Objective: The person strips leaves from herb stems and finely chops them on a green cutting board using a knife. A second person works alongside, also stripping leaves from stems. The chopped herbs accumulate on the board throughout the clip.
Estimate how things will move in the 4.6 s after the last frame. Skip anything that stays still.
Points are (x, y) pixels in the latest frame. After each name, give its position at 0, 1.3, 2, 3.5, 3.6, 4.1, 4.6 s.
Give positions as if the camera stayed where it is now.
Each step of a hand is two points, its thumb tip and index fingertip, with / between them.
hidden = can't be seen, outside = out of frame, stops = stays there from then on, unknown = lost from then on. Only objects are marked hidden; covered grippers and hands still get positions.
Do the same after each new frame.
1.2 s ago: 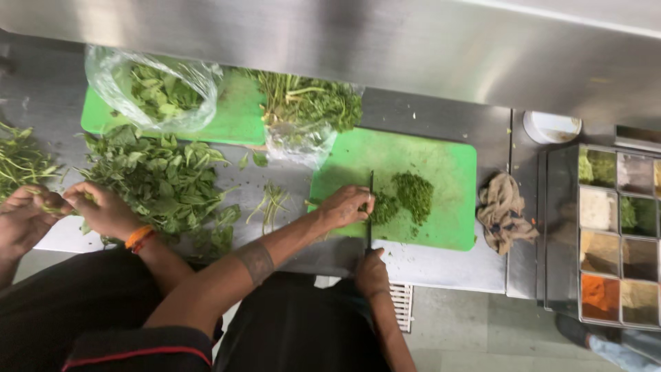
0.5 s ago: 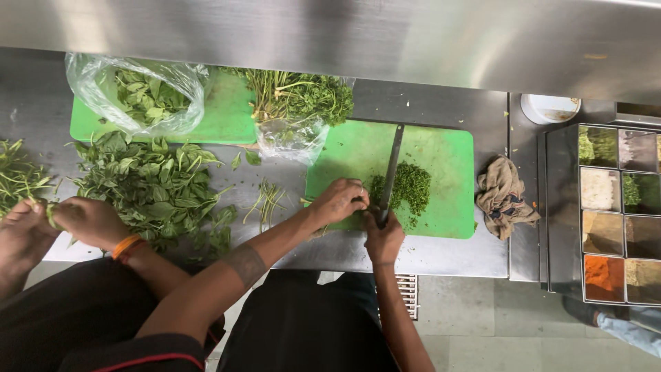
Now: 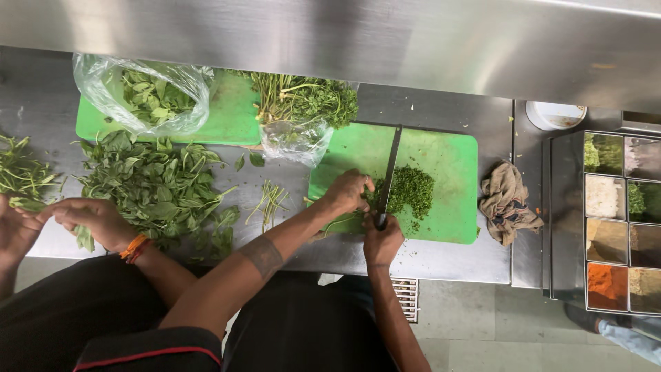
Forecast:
black-handled kitchen knife: (389, 176) (389, 178) (414, 185) (402, 180) (378, 201) (372, 210) (371, 211)
left hand: (365, 210)/(369, 190) (364, 210)/(365, 206) stops
right hand: (369, 214)/(374, 223) (369, 215)/(372, 224) (386, 222)/(388, 221) (395, 219)/(397, 228) (380, 236)/(387, 246) (376, 255)/(385, 251) (375, 249)/(390, 247)

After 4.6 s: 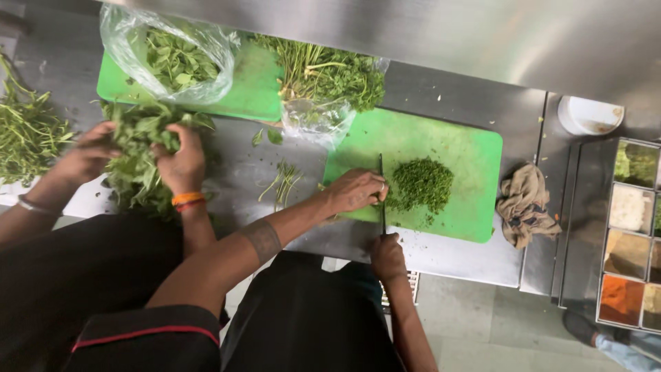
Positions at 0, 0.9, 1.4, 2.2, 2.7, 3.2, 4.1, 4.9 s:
right hand: (383, 239)/(399, 239) (377, 241)/(392, 239) (377, 242)/(389, 238) (374, 244)/(385, 234) (374, 231)/(387, 238) (380, 230)/(388, 243) (378, 230)/(386, 241) (372, 237)/(381, 236)

